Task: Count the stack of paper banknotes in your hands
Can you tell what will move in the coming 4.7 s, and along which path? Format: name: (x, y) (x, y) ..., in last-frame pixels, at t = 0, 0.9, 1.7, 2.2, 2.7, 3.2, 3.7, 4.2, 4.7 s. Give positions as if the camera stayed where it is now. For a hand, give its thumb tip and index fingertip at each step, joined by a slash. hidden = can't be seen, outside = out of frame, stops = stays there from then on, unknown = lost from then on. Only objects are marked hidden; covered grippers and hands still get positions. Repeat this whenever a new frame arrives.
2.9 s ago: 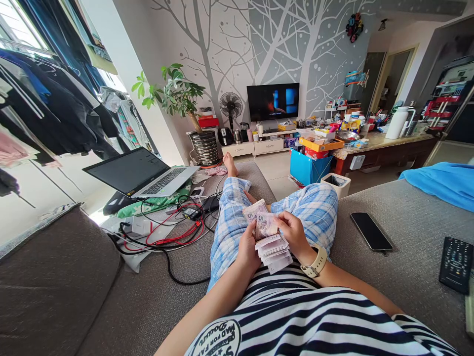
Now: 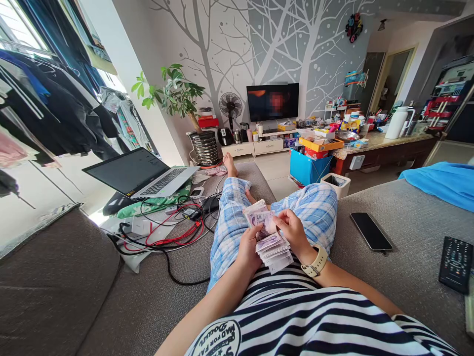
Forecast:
right hand: (273, 218)/(278, 222) (274, 219)/(279, 228) (272, 221)/(272, 225) (272, 221)/(272, 225) (274, 220)/(273, 226) (273, 221)/(274, 229) (274, 220)/(273, 231) (271, 221)/(278, 224) (274, 218)/(280, 228)

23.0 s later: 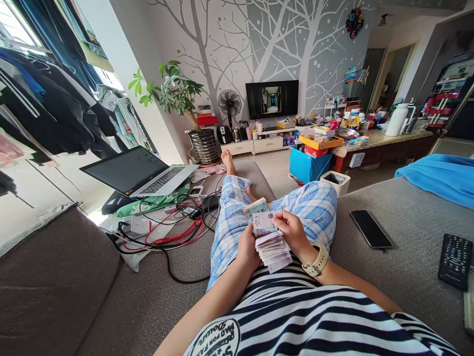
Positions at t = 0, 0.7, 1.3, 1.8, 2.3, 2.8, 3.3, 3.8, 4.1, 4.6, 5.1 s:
right hand: (272, 219)/(274, 225) (273, 218)/(274, 225) (270, 222)/(278, 216) (274, 217)/(280, 225) (275, 217)/(279, 226) (276, 217)/(278, 226) (276, 216)/(279, 228) (270, 221)/(278, 220) (273, 217)/(278, 223) stops

